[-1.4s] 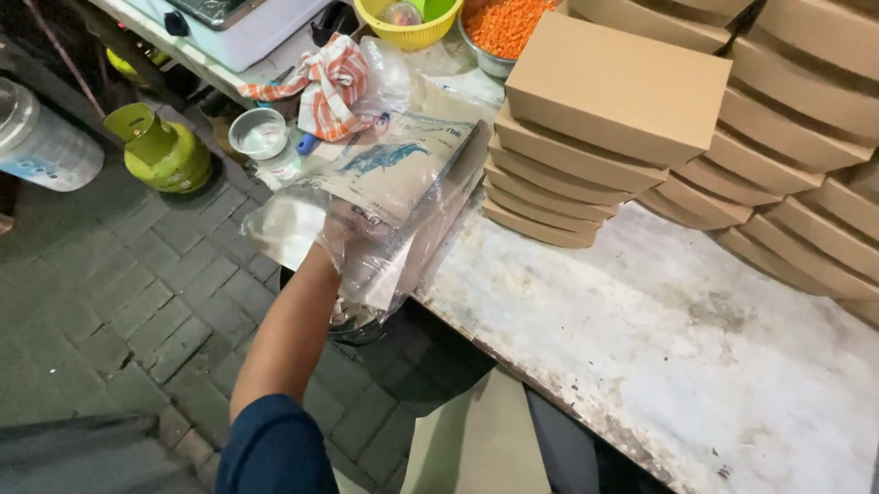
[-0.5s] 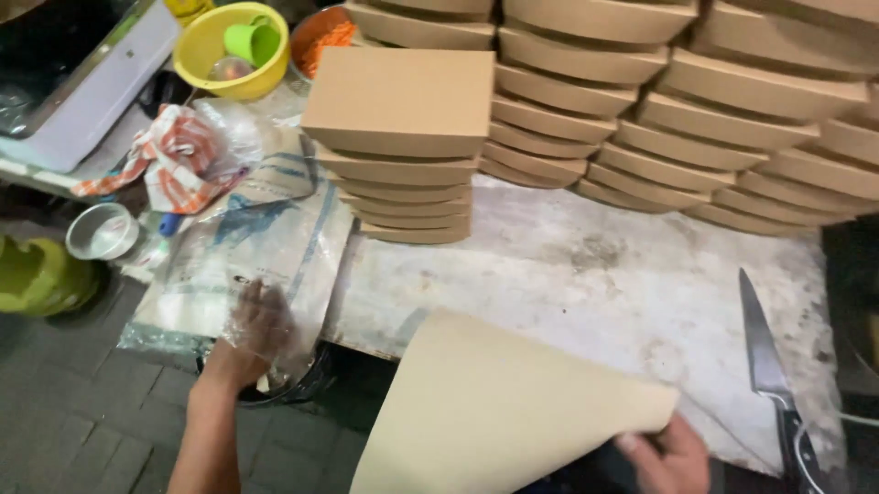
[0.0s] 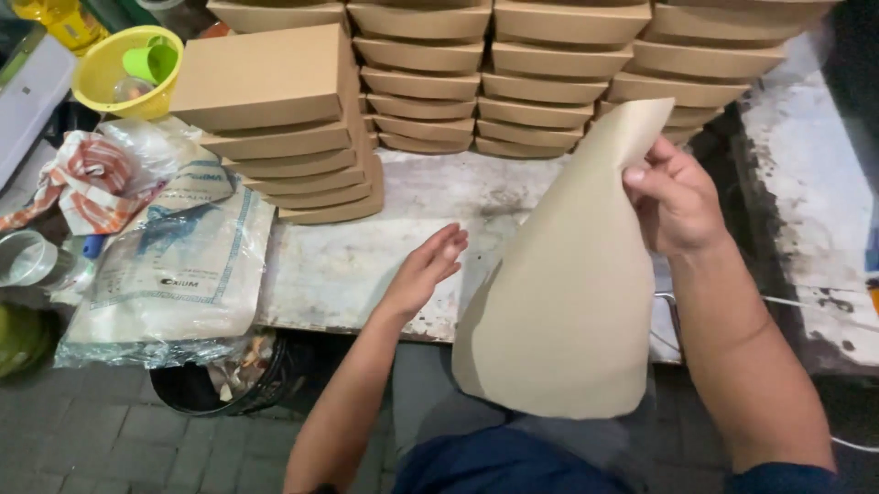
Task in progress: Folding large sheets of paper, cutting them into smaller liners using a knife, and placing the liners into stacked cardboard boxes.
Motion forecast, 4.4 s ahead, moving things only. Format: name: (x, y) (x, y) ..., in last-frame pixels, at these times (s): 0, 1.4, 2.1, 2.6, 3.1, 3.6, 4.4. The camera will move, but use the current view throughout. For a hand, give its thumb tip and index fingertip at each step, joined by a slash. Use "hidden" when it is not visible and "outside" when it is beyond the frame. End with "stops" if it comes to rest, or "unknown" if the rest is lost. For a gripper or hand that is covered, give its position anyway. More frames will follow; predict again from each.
brown paper sheet: (570, 281) (523, 268) (528, 267) (533, 265) (539, 262) stops
left hand: (453, 248)/(458, 224) (430, 265)/(448, 260) (528, 324)/(536, 299) (501, 314)/(511, 306) (510, 320)/(515, 303) (507, 316)/(515, 299) (533, 289)/(534, 266)
right hand: (635, 172)/(624, 140) (620, 291)/(601, 281) (617, 318)/(620, 279) (579, 364)/(583, 340) (584, 352)/(580, 341) (583, 353)/(581, 341) (547, 370)/(544, 354)

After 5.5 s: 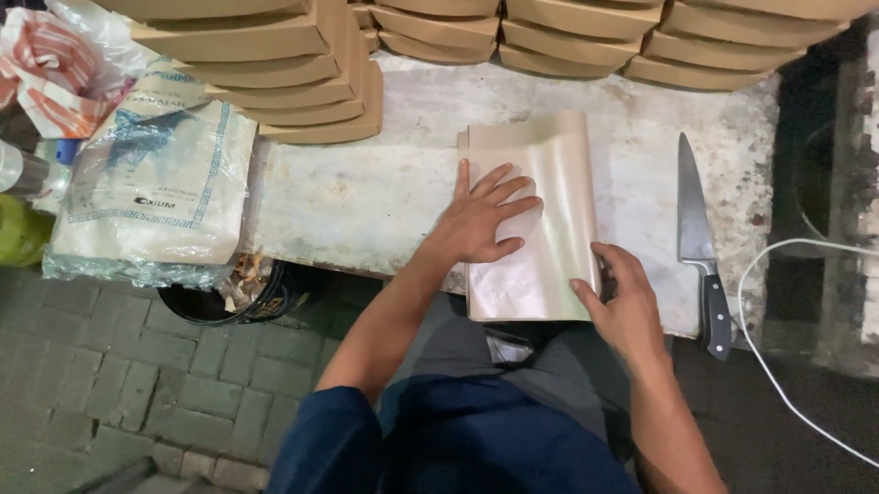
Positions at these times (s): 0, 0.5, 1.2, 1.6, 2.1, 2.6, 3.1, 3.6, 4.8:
left hand: (523, 245)/(539, 203) (525, 243)/(526, 200) (529, 242)/(520, 194) (530, 234)/(519, 187) (527, 234)/(516, 185) (528, 233)/(517, 183) (528, 237)/(533, 185) (535, 230)/(565, 171) (572, 243)/(573, 168)
right hand: (576, 283)/(597, 246) (566, 288)/(587, 249) (564, 288)/(585, 248) (564, 288)/(585, 249) (563, 288)/(584, 247) (565, 286)/(584, 246) (580, 233)/(575, 207) (579, 221)/(576, 181) (592, 301)/(620, 275)

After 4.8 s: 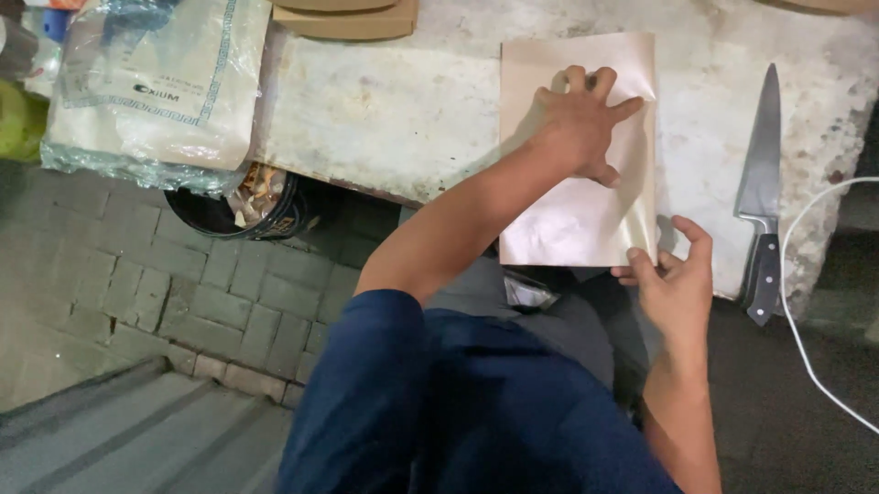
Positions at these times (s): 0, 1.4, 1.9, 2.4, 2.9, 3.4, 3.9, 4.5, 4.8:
brown paper sheet: (577, 154) (591, 154) (595, 157) (599, 155) (591, 151) stops
left hand: (619, 186)/(635, 98) (635, 180)/(641, 91) (642, 183)/(642, 96) (648, 189)/(650, 116) (662, 205)/(672, 135) (662, 200)/(669, 131) (663, 192)/(665, 123) stops
right hand: (631, 251)/(667, 226) (529, 260)/(511, 266) (554, 250)/(535, 257) (556, 259)/(521, 254) (560, 255)/(520, 276) (533, 274)/(527, 278) (529, 272)/(527, 279) (528, 271)/(523, 274) (526, 275)/(527, 283)

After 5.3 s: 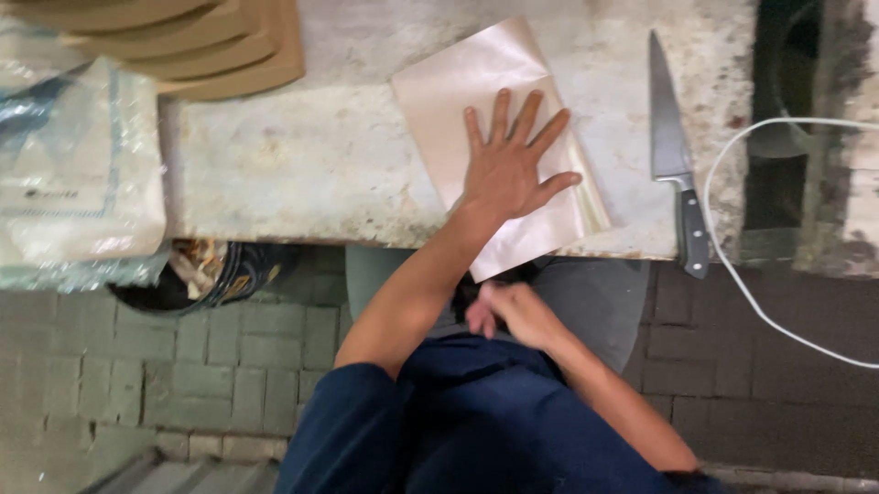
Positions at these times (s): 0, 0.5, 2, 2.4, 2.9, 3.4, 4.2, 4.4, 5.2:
brown paper sheet: (497, 145) (492, 140) (483, 153) (482, 150) (481, 146) (477, 142) (469, 137) (472, 145) (476, 143)
black-handled kitchen knife: (674, 158) (674, 158) (674, 158) (674, 158) (674, 158) (674, 158) (670, 154) (674, 151) (559, 338)
left hand: (582, 176)/(570, 110) (568, 176)/(565, 117) (490, 226)/(544, 189) (538, 214)/(526, 158) (535, 219)/(524, 163) unknown
right hand: (496, 271)/(477, 317) (574, 179)/(576, 143) (570, 283)/(578, 245) (544, 222)/(534, 189) (605, 113)/(596, 99) (558, 193)/(546, 165) (655, 218)/(705, 167) (678, 235)/(714, 192) (590, 409)/(584, 371)

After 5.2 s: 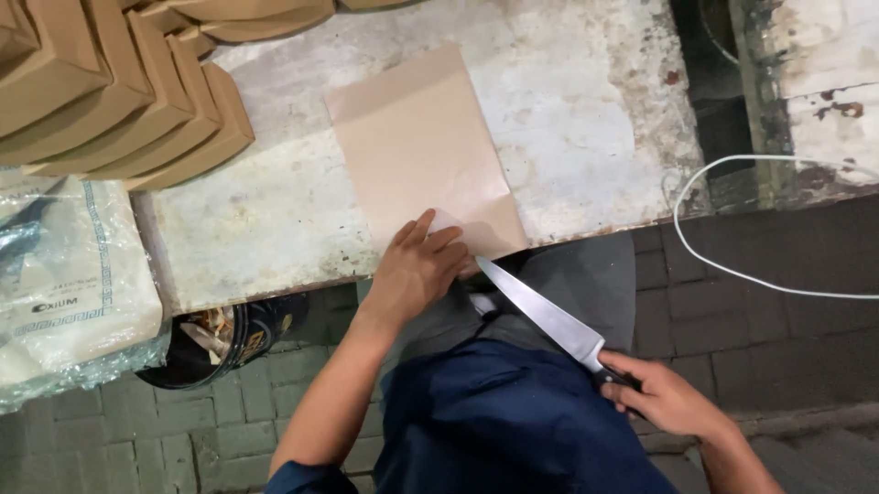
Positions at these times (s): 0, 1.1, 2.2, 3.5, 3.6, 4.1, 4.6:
brown paper sheet: (423, 162) (421, 153) (436, 188) (455, 238) (457, 251) (456, 247) (450, 251)
black-handled kitchen knife: (560, 327) (528, 262) (549, 293) (560, 293) (558, 286) (532, 243) (529, 219)
left hand: (461, 257)/(458, 259) (526, 222)/(504, 159) (519, 223)/(494, 157) (533, 232)/(517, 174) (524, 205)/(511, 146) (522, 190)/(501, 132) (523, 200)/(506, 137)
right hand: (606, 391)/(593, 354) (531, 312)/(529, 319) (550, 345)/(535, 340) (568, 354)/(550, 350) (565, 350)/(548, 347) (528, 296)/(510, 285) (527, 287)/(509, 285)

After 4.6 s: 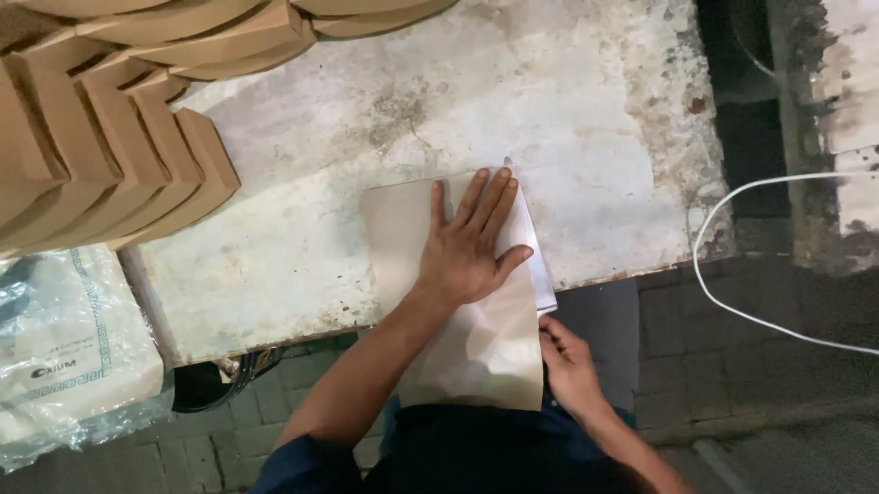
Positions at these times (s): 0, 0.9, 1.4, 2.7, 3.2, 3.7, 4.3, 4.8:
brown paper sheet: (456, 295) (427, 224) (402, 221) (376, 199) (358, 199) stops
brown paper half sheet: hidden (507, 241) (507, 241) (591, 249) (614, 179) (546, 266) (502, 230) (493, 193)
black-handled kitchen knife: (540, 277) (594, 219) (596, 171) (587, 218) stops
left hand: (532, 249)/(513, 181) (498, 190)/(478, 125) (451, 350)/(442, 278) (350, 321)/(358, 297) (444, 270)/(357, 193) (443, 341)/(381, 245) (441, 313)/(457, 303) (441, 278)/(432, 292)
right hand: (539, 327)/(519, 324) (637, 262)/(639, 213) (645, 207)/(636, 168) (705, 261)/(713, 249) (677, 288)/(763, 231) (645, 372)/(616, 358) (572, 286)/(571, 268) (560, 236)/(581, 227)

